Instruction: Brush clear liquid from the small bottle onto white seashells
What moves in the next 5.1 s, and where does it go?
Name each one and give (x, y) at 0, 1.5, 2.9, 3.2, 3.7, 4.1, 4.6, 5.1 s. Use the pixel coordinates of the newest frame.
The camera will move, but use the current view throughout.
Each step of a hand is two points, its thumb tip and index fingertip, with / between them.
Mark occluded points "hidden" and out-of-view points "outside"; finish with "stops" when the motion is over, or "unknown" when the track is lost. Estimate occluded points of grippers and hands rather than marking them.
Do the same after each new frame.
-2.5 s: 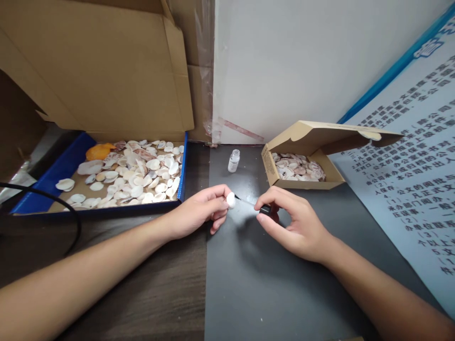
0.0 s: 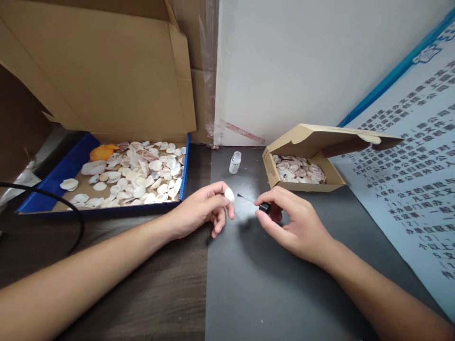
black bottle cap with brush: (262, 207) (254, 219) (254, 218) (255, 218) (260, 220) (255, 219) (257, 211) (255, 221)
right hand: (261, 214)/(257, 211) (255, 226)/(248, 222) (255, 226)/(248, 220) (256, 224)/(250, 220) (260, 228)/(256, 227) (255, 228)/(250, 224) (257, 221)/(251, 217) (257, 227)/(250, 223)

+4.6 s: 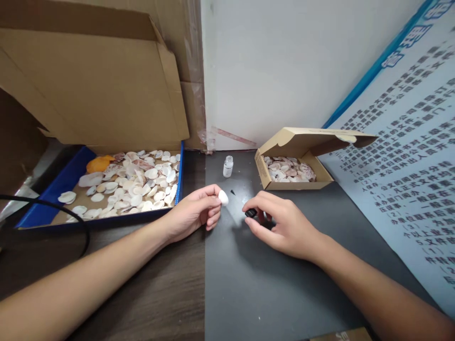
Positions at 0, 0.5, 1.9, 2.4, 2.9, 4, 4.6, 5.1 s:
small white seashell: (223, 197) (224, 196) (223, 197) (223, 198) (224, 199) (225, 198) (230, 208) (229, 212)
black bottle cap with brush: (250, 212) (248, 221) (251, 219) (251, 216) (249, 224) (252, 213) (255, 216) (261, 213)
left hand: (228, 200)/(220, 202) (226, 199)/(220, 200) (226, 200)/(221, 202) (224, 201)/(219, 203) (225, 203)/(221, 205) (229, 204)/(224, 206) (235, 212)/(229, 214) (234, 216)/(227, 218)

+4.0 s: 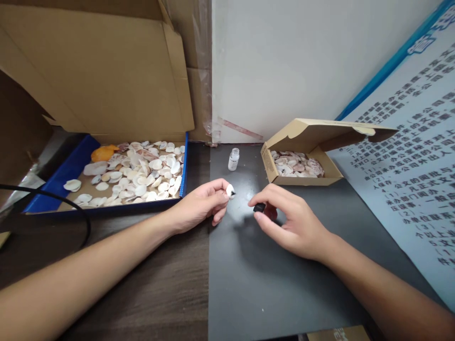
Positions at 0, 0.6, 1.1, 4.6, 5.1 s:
small white seashell: (230, 190) (235, 201) (234, 205) (237, 208) (228, 198)
black bottle cap with brush: (258, 207) (262, 209) (268, 206) hidden (252, 202)
left hand: (234, 197)/(228, 198) (240, 205)/(234, 207) (239, 209)/(232, 211) (242, 217)/(237, 213) (235, 205)/(232, 202)

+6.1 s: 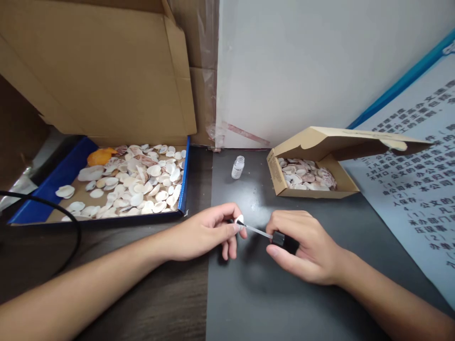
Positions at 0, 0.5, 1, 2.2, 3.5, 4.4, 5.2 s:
small white seashell: (240, 221) (241, 221) (239, 222) (233, 209) (234, 207) stops
black bottle cap with brush: (277, 239) (277, 234) (282, 233) (260, 226) (267, 230) stops
left hand: (247, 226)/(241, 232) (250, 224)/(239, 230) (247, 226)/(238, 227) (237, 220)/(231, 215) (238, 210)/(233, 212) (237, 207)/(229, 211) (237, 208)/(227, 211)
right hand: (267, 245)/(278, 248) (270, 237)/(280, 244) (272, 235)/(280, 244) (264, 233)/(251, 229) (266, 232)/(256, 225) (269, 230)/(259, 225) (268, 231)/(259, 228)

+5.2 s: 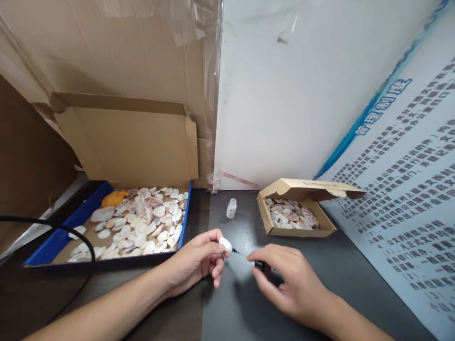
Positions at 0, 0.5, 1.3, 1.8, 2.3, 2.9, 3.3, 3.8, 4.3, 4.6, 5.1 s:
black bottle cap with brush: (257, 264) (257, 267) (262, 254) (267, 243) (285, 227) (276, 233) (275, 239) (277, 230) (275, 230) (274, 235) (275, 235)
small clear bottle: (231, 208) (231, 208) (231, 208) (232, 210) (244, 231) (251, 246) (250, 246) (249, 243) (253, 251) (252, 251) (249, 242)
left hand: (230, 246)/(223, 249) (231, 247)/(222, 250) (228, 245)/(220, 244) (233, 217)/(227, 206) (247, 238)/(237, 239) (253, 252)/(242, 249) (254, 252)/(242, 251) (255, 250)/(245, 247) (259, 261)/(248, 255) (258, 261)/(248, 255) (255, 251)/(245, 249)
right hand: (257, 269)/(249, 266) (257, 270)/(247, 265) (261, 258)/(253, 252) (268, 249)/(260, 243) (284, 232)/(280, 224) (277, 240)/(270, 229) (273, 244)/(267, 235) (277, 236)/(271, 228) (279, 235)/(265, 216) (279, 242)/(263, 223) (273, 241)/(267, 230)

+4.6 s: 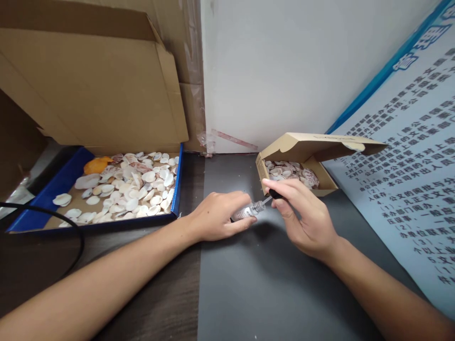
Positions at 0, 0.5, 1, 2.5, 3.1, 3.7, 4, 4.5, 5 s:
black bottle cap with brush: (273, 195) (273, 195) (276, 189) (277, 191) (265, 198) (243, 201) (246, 203) (245, 204) (245, 208)
small clear bottle: (247, 211) (245, 203) (244, 202) (229, 178) (227, 169) stops
left hand: (254, 220)/(243, 215) (251, 211)/(240, 209) (250, 209)/(245, 206) (236, 183)/(226, 187) (229, 176)/(224, 167) (222, 209)/(215, 207) (225, 210)/(216, 210) (223, 213)/(216, 213) (221, 207)/(215, 211)
right hand: (277, 201)/(261, 182) (270, 201)/(264, 190) (276, 191)/(270, 180) (273, 198)/(275, 188) (261, 204)/(265, 198) (238, 204)/(238, 198) (242, 208)/(242, 202) (241, 211)/(241, 206) (241, 213)/(239, 209)

